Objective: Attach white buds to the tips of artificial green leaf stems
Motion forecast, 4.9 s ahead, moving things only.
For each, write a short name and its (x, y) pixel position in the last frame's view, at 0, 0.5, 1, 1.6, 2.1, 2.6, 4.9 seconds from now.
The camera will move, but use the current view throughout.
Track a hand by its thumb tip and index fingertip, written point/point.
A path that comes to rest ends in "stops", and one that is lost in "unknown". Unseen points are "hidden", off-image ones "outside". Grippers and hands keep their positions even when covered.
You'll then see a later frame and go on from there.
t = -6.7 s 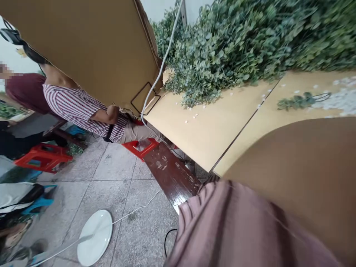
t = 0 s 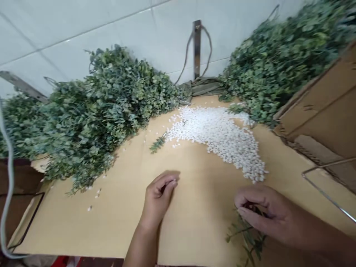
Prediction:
green leaf sprig with wire loop: (249, 236) (246, 210) (241, 200) (241, 228) (244, 231) (239, 229) hidden
small white bud: (176, 180) hidden hidden (222, 193) (233, 200) (231, 201) hidden
left hand: (175, 180)/(178, 180) (181, 184)/(180, 186) unknown
right hand: (235, 209)/(243, 219) (232, 183)/(240, 191) (229, 176)/(236, 184) (233, 202)/(234, 212) (240, 205)/(241, 217) (238, 206)/(243, 220) unknown

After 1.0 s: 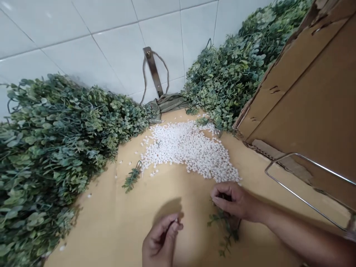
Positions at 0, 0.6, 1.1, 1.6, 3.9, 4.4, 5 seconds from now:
green leaf sprig with wire loop: (226, 226) outside outside outside hidden hidden (253, 258)
small white bud: hidden (207, 231) (219, 236) (218, 237) hidden hidden hidden
right hand: (210, 201)/(219, 207) (219, 240)/(223, 250) (226, 241)/(230, 252) (225, 243)/(233, 257) unknown

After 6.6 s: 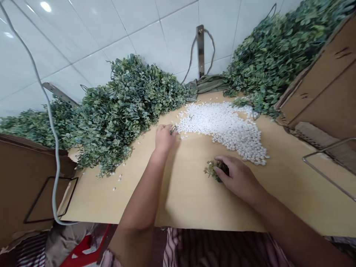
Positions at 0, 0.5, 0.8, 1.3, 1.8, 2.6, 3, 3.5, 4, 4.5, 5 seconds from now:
green leaf sprig with wire loop: (214, 170) (218, 172) (218, 170) (222, 168) (225, 161) (224, 162) (222, 162) (223, 162) (223, 163) stops
small white bud: hidden hidden (222, 156) (221, 157) (230, 153) (232, 154) (226, 155) (228, 157) (227, 158) stops
small white bud: hidden hidden hidden hidden (215, 140) (212, 155) (211, 154) (212, 155) (212, 156) hidden hidden
left hand: (175, 132)/(173, 126) (188, 140)/(190, 137) (197, 141)/(199, 137) (212, 142)/(215, 139) (214, 144)/(215, 145) (215, 156)/(214, 155) (214, 155)/(212, 155) (216, 157)/(213, 153) (216, 157)/(214, 155) (218, 159)/(215, 156) (218, 161)/(215, 159)
right hand: (217, 167)/(213, 163) (223, 168)/(214, 161) (222, 162)/(219, 164) (218, 165)/(219, 163) (223, 158)/(226, 166) (217, 158)/(217, 164) (217, 158)/(217, 165) (218, 159)/(219, 165) (217, 159)/(219, 166) (218, 160)/(220, 167) (218, 162)/(219, 168)

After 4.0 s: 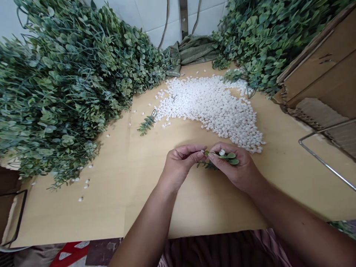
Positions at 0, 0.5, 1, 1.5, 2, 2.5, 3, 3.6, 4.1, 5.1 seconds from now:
green leaf sprig with wire loop: (217, 159) (217, 160) (217, 162) (218, 163) (218, 163) (217, 163) (218, 161) (215, 160) (220, 154) (227, 156)
small white bud: (202, 151) hidden hidden hidden hidden hidden hidden (205, 150) (212, 148) (218, 146)
left hand: (208, 154)/(205, 149) (210, 156)/(206, 150) (211, 158)/(207, 154) (211, 158)/(207, 155) (210, 158)/(208, 155) (209, 158)/(207, 155) (210, 156)/(209, 151) (209, 160)/(206, 152) (200, 138)/(200, 133) (201, 149)/(201, 144)
right hand: (209, 155)/(211, 163) (210, 156)/(213, 164) (210, 158)/(211, 165) (210, 160)/(209, 166) (210, 158)/(212, 167) (211, 159)/(212, 167) (209, 156)/(211, 165) (204, 164)/(208, 160) (212, 153)/(214, 160) (210, 154)/(215, 160)

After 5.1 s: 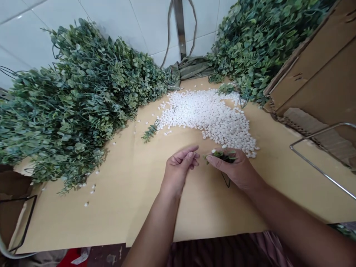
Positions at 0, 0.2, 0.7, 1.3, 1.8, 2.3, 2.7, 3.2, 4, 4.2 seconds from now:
left hand: (198, 153)/(198, 149) (201, 153)/(200, 154) (200, 153)/(199, 153) (203, 158)/(201, 153) (205, 159)/(202, 156) (204, 159)/(201, 157) (204, 160)/(204, 157) (205, 160)/(203, 157) (207, 161)/(205, 160) (206, 161)/(204, 161)

